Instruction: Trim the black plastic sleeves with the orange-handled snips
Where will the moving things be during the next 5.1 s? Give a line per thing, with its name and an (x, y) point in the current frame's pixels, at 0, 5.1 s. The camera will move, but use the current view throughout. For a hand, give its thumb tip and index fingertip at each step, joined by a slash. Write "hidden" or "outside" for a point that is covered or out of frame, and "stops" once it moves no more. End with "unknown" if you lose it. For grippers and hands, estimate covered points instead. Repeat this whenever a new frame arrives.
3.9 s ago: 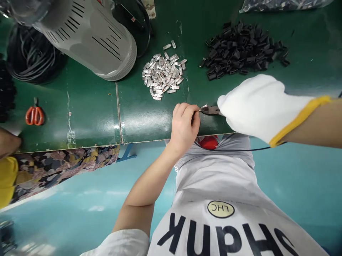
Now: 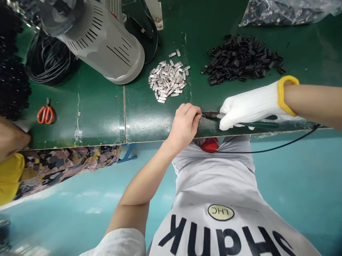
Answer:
black cable with metal connector: (246, 152) (235, 148)
left hand: (198, 114)/(201, 117) (202, 120)/(205, 122)

